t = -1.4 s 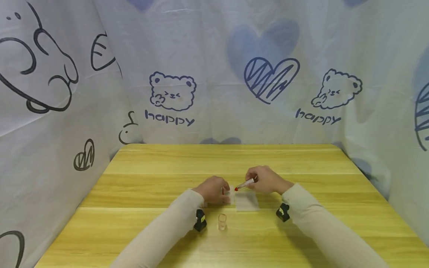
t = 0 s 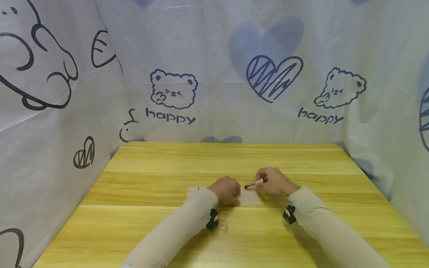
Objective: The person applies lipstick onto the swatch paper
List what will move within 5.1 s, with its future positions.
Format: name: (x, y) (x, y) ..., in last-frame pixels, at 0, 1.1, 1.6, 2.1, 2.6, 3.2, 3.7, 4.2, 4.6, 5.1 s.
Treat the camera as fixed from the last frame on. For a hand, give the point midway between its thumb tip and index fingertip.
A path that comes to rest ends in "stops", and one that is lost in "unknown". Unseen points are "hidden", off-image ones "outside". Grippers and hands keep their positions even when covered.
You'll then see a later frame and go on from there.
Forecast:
red lipstick in silver tube: (254, 183) (254, 186) (256, 188) (257, 192) (257, 196) (258, 196) (259, 192) (259, 184) (249, 192) (244, 211)
left hand: (237, 197) (237, 195) (237, 195) (237, 195) (238, 195) (237, 195) (237, 195) (231, 176) (220, 177) (218, 202)
right hand: (253, 181) (253, 183) (254, 186) (255, 188) (256, 191) (256, 191) (258, 188) (257, 182) (250, 190) (246, 206)

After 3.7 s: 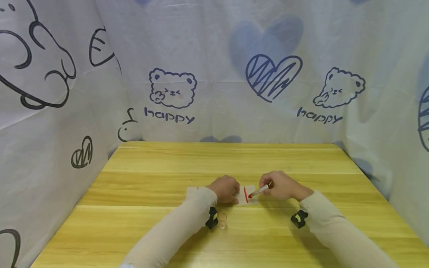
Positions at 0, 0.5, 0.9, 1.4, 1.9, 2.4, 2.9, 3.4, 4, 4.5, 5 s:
red lipstick in silver tube: (259, 191) (258, 184) (248, 192) (244, 211) (234, 224) (233, 226) (233, 225) (233, 226) (234, 225) (234, 226) (241, 215)
left hand: (236, 194) (230, 176) (219, 177) (218, 202) (228, 214) (229, 214) (229, 216) (230, 216) (229, 217) (229, 216) (225, 210)
right hand: (257, 188) (257, 182) (249, 190) (246, 206) (237, 218) (235, 220) (234, 221) (235, 216) (235, 222) (235, 223) (241, 215)

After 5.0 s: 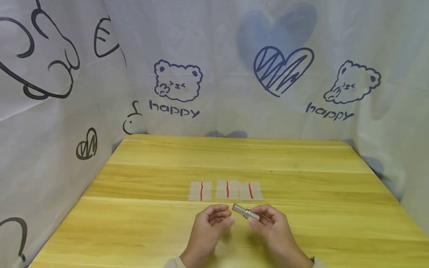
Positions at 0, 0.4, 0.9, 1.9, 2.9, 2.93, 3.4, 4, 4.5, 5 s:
red lipstick in silver tube: (246, 212) (253, 202) (254, 200) (253, 197) (250, 197) (250, 197) (247, 195) stops
clear lipstick cap: (227, 215) (227, 215) (226, 217) (230, 199) (230, 199) (230, 199) (238, 196) (239, 197) (238, 196) (240, 188)
left hand: (229, 207) (228, 199) (227, 212) (229, 202) (231, 198) (231, 198) (238, 195) (240, 196) (240, 195) (239, 183)
right hand: (246, 212) (253, 201) (255, 198) (253, 193) (249, 194) (249, 193) (248, 188) (247, 189) (247, 190) (243, 192)

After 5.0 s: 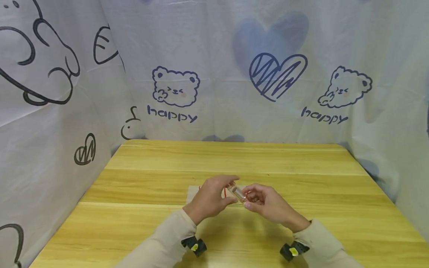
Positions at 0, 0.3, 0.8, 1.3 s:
red lipstick in silver tube: (241, 197) (253, 188) (271, 187) (273, 192)
clear lipstick cap: (236, 191) (252, 182) (272, 181) (275, 187)
left hand: (235, 186) (221, 180) (200, 193) (198, 201)
right hand: (240, 195) (249, 188) (263, 182) (267, 189)

